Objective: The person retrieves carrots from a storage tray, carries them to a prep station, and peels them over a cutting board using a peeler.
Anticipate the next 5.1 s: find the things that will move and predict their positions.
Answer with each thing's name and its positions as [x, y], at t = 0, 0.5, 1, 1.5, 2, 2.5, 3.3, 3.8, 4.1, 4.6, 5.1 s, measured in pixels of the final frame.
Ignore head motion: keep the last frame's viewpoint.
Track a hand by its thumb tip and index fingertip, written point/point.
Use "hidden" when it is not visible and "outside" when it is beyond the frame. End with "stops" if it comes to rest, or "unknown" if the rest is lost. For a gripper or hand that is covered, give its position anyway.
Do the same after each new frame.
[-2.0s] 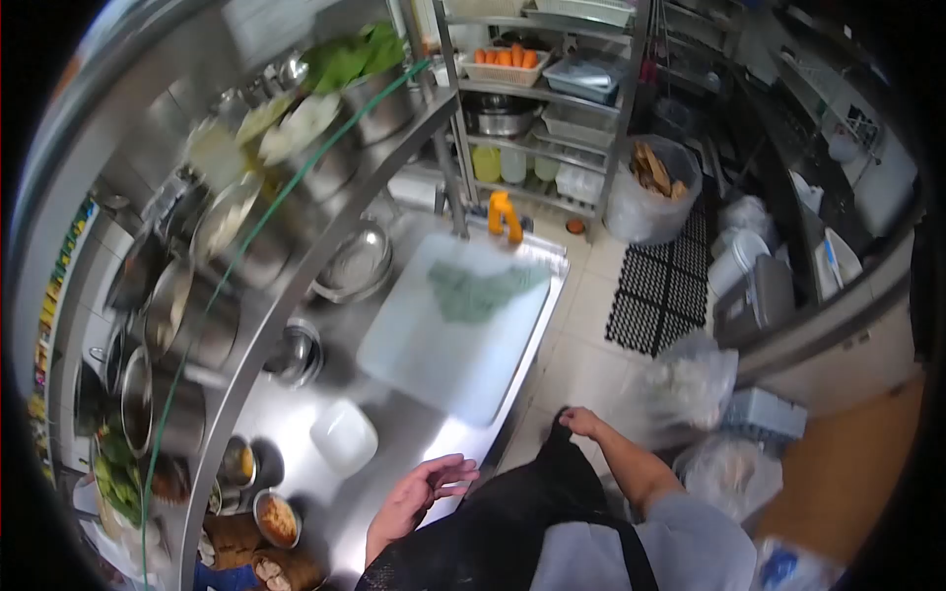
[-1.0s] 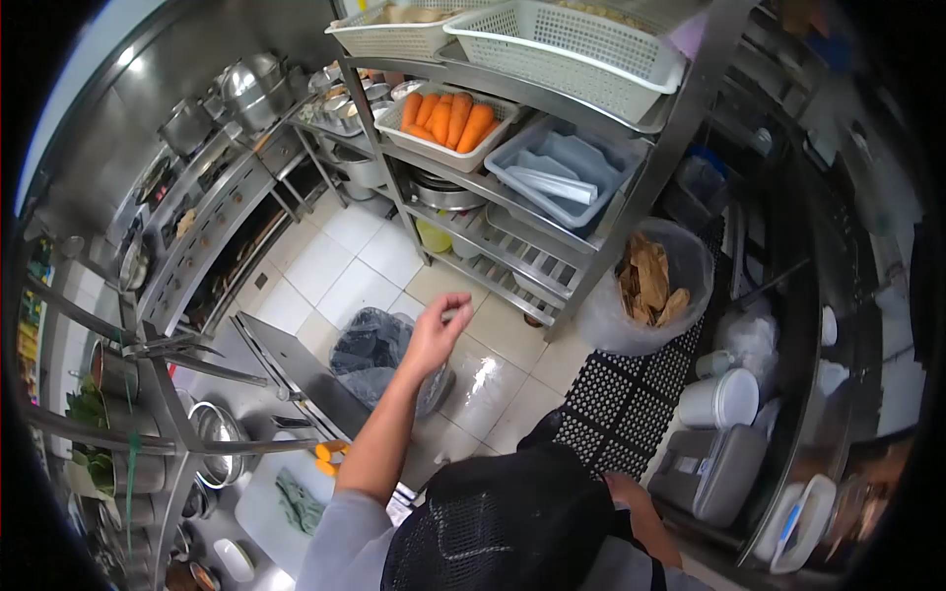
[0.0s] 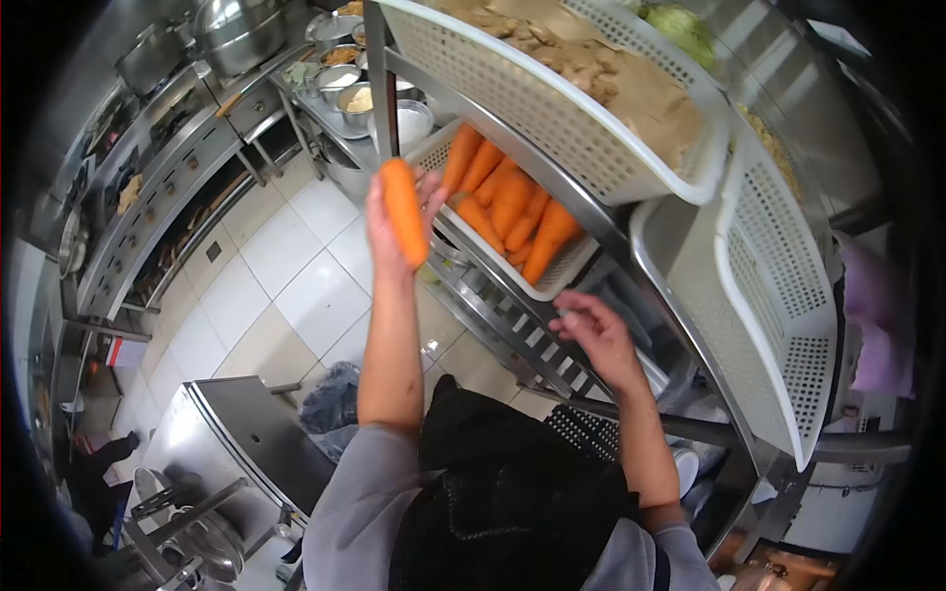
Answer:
medium orange carrot: [404, 211] [376, 350] [404, 319] [398, 245] [365, 243] [356, 256] [394, 260] [337, 230] [396, 230] hidden hidden
orange carrot with greenish top: [477, 222] [477, 222] [478, 218] [491, 188] [394, 244] [384, 254] [389, 243] [392, 236] [438, 309] [530, 443] [601, 538]
large thick orange carrot: [551, 238] [551, 238] [551, 238] [551, 238] [551, 238] [548, 242] [425, 253] [367, 249] [420, 267] [547, 328] [617, 509]
left hand: [375, 182]/[404, 165] [376, 323]/[369, 306] [404, 303]/[396, 276] [377, 210]/[421, 197] [340, 221]/[386, 193] [331, 236]/[372, 200] [402, 254]/[421, 235] [339, 248]/[380, 204] [392, 262]/[444, 225] [530, 300]/[569, 305] [635, 497]/[634, 530]
right hand: [563, 321]/[554, 301] [557, 211]/[570, 189] [484, 229]/[499, 224] [519, 197]/[498, 212] [559, 225]/[567, 216] [541, 214]/[565, 203] [406, 220]/[446, 186] [467, 223]/[468, 205] [460, 291]/[492, 210] [544, 362]/[634, 298] [590, 589]/outside

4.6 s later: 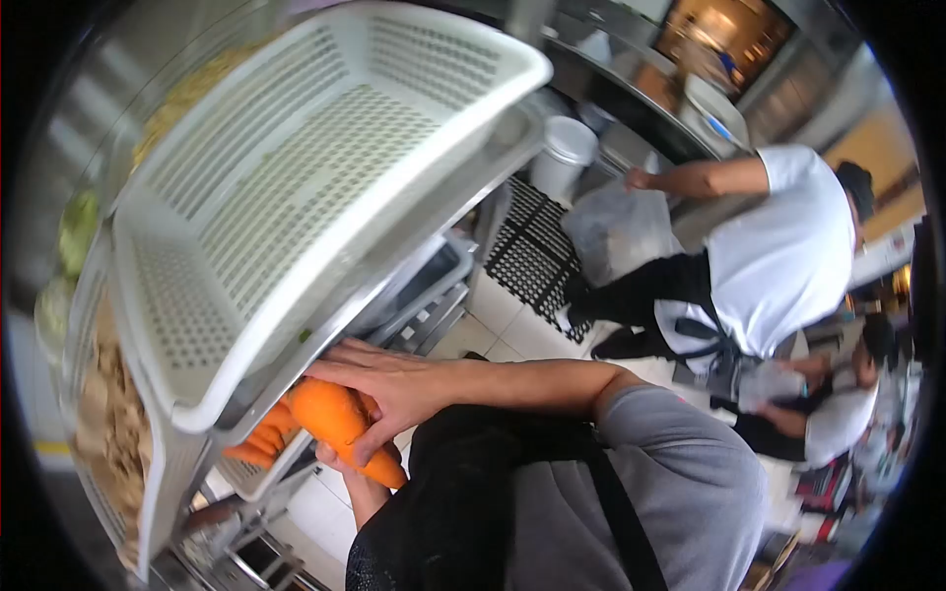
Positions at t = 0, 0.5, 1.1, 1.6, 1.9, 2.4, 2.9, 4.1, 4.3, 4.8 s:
medium orange carrot: hidden hidden hidden [790, 430] [800, 433] [804, 459] [812, 478] [823, 509] [821, 511] [824, 502]
orange carrot with greenish top: [456, 439] [583, 341] [754, 420] [785, 466] [801, 461] [806, 482] hidden hidden hidden hidden
large thick orange carrot: [343, 428] [609, 340] [769, 403] [789, 448] [803, 446] [808, 469] [814, 488] [825, 520] [822, 523] [825, 511]
left hand: [323, 434]/[332, 374] [537, 318]/[592, 291] [760, 375]/[771, 402] [800, 430]/[799, 458] [813, 429]/[810, 455] [817, 457]/[811, 479] [824, 473]/[817, 496] [835, 506]/[829, 523] [832, 510]/[826, 526] [833, 501]/[827, 516]
right hand: [364, 458]/[294, 361] [659, 343]/[689, 304] [758, 503]/[764, 509] outside [708, 579]/[699, 586] [694, 586]/[685, 582] [700, 589]/[689, 578] [681, 583]/[670, 583] [685, 590]/[679, 581] outside

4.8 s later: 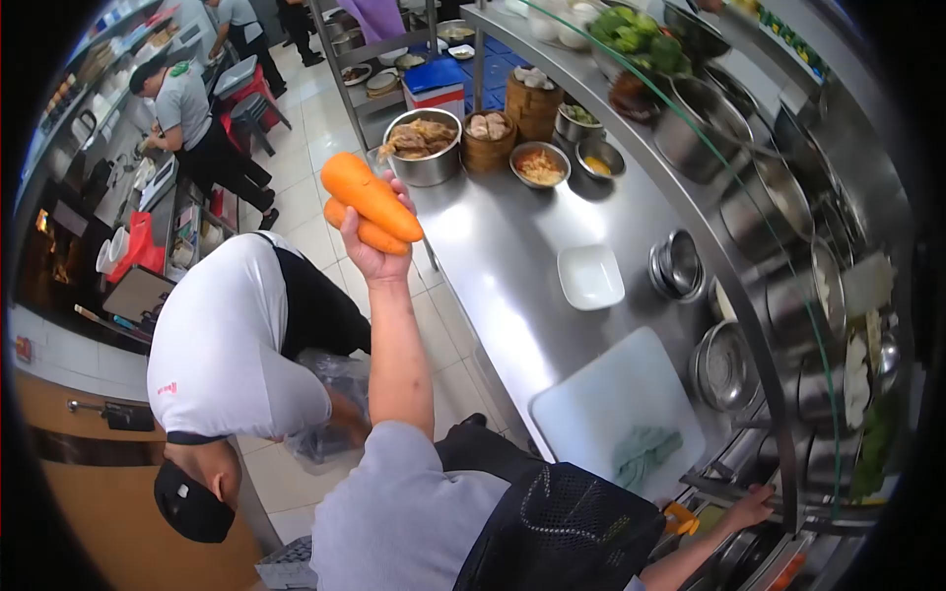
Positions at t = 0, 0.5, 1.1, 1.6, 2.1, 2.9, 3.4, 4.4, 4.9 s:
medium orange carrot: [368, 232] [304, 164] [288, 86] [260, 86] [249, 79] [267, 48] [261, 44] [273, 22] [280, 31]
large thick orange carrot: [371, 197] [300, 136] [289, 69] [262, 73] [254, 71] [278, 44] [292, 27] [308, 17] hidden
left hand: [348, 213]/[369, 174] [284, 151]/[297, 126] [277, 74]/[291, 60] [253, 78]/[263, 67] [245, 73]/[255, 66] [269, 42]/[273, 44] [264, 40]/[264, 43] [276, 20]/[274, 21] [282, 27]/[279, 30]
right hand: [771, 484]/[759, 487] [778, 489]/[776, 497] [460, 165]/[462, 178] [445, 156]/[444, 161] [407, 70]/[414, 80] [273, 43]/[282, 39] [291, 22]/[293, 26] [306, 18]/[311, 15] [312, 23]/[318, 21]

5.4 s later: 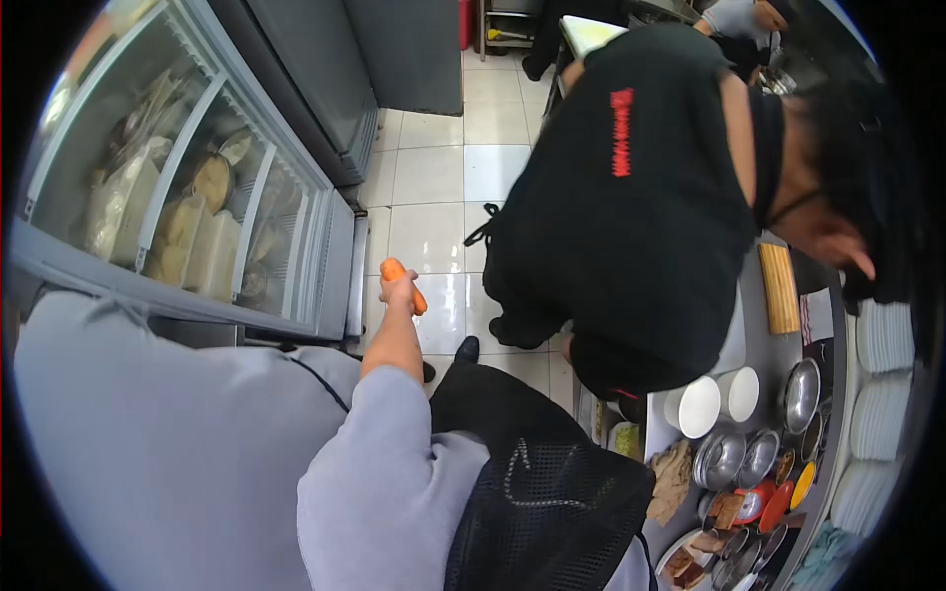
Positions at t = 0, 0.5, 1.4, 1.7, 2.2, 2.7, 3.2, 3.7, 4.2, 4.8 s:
medium orange carrot: [404, 287] [377, 231] [467, 54] [469, 40] [503, 45] [508, 33] [527, 26] [504, 13] outside outside
large thick orange carrot: hidden hidden hidden hidden [488, 133] [514, 124] [547, 105] hidden hidden outside
left hand: [414, 276]/[391, 274] [389, 219]/[363, 219] [479, 53]/[480, 52] [477, 43]/[482, 40] [511, 48]/[512, 49] [507, 40]/[509, 42] [531, 30]/[534, 34] [513, 15]/[510, 18] outside outside
right hand: [579, 447]/[594, 432] [535, 403]/[550, 390] [445, 244]/[460, 251] [465, 190]/[475, 200] [469, 119]/[473, 132] [506, 112]/[506, 123] [540, 95]/[537, 101] [573, 68]/[575, 76] [535, 20]/[541, 27] outside

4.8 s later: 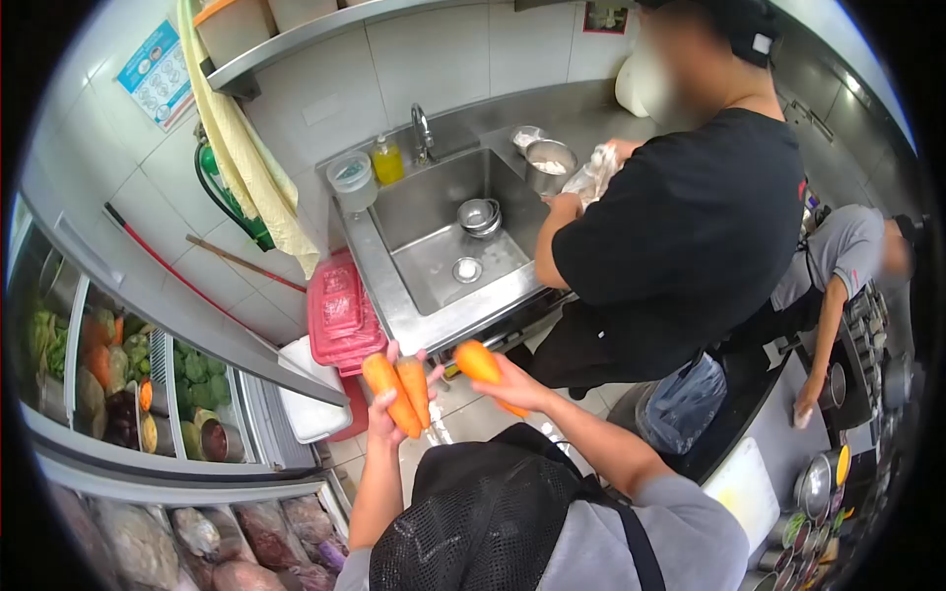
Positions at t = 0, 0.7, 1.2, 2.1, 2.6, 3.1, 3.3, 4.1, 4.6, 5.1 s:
medium orange carrot: [390, 394] [281, 224] [297, 206] [328, 175] hidden hidden hidden hidden [740, 403] [793, 319]
orange carrot with greenish top: [415, 390] hidden hidden hidden hidden hidden [352, 228] hidden hidden hidden
large thick orange carrot: [489, 377] [307, 228] [305, 216] [352, 181] [352, 187] [335, 222] [333, 241] [527, 425] [747, 421] [804, 324]
black-handled peeler: outside outside outside outside outside outside [445, 45] [594, 436] [757, 506] [753, 502]
left hand: [395, 392]/[400, 343] [283, 230]/[304, 204] [291, 207]/[308, 192] [339, 167]/[361, 160] [337, 176]/[361, 166] [314, 215]/[347, 198] [316, 228]/[358, 212] [524, 403]/[565, 402] [749, 399]/[768, 402] [802, 303]/[814, 310]
right hand: [472, 384]/[478, 354] [393, 46]/[404, 40] outside outside outside outside [484, 11]/[486, 12] [560, 453]/[597, 420] [758, 488]/[767, 477] [757, 487]/[758, 486]

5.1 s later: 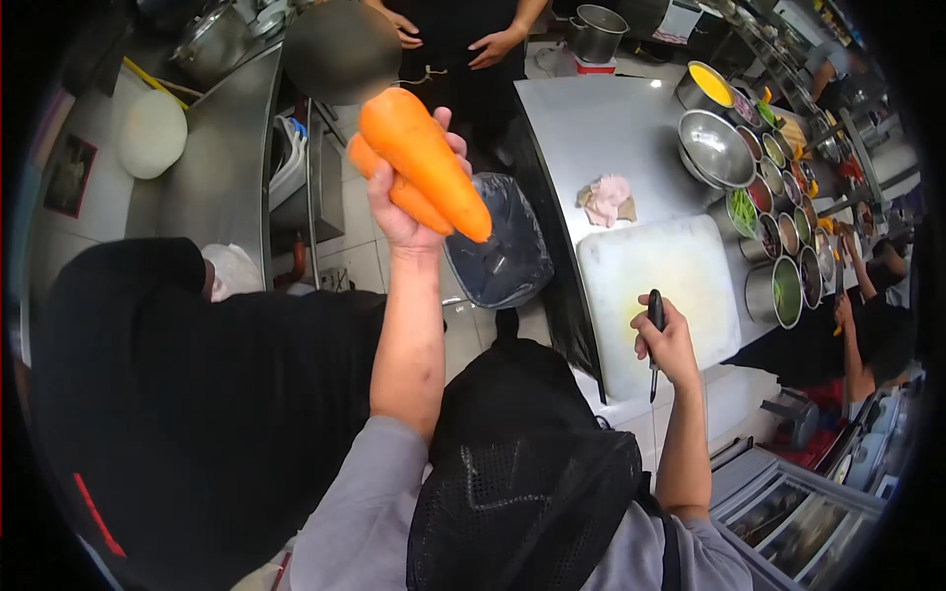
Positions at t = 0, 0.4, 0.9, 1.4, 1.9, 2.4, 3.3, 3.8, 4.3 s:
medium orange carrot: [399, 188] [385, 84] [451, 17] outside outside outside outside outside [738, 17]
large thick orange carrot: [424, 161] [407, 66] [472, 18] outside outside outside outside outside [745, 22]
black-handled peeler: [655, 331] [617, 198] [557, 162] [556, 162] [555, 163] [557, 164] [591, 85] [698, 15] hidden
left hand: [374, 164]/[419, 111] [374, 66]/[399, 38] [451, 8]/[482, 1] outside outside outside outside outside [743, 16]/[751, 28]
right hand: [639, 320]/[642, 300] [595, 186]/[600, 188] [544, 160]/[562, 162] [544, 162]/[562, 164] [544, 165]/[561, 166] [540, 155]/[558, 168] [577, 74]/[576, 84] [691, 7]/[693, 14] [743, 15]/[755, 30]

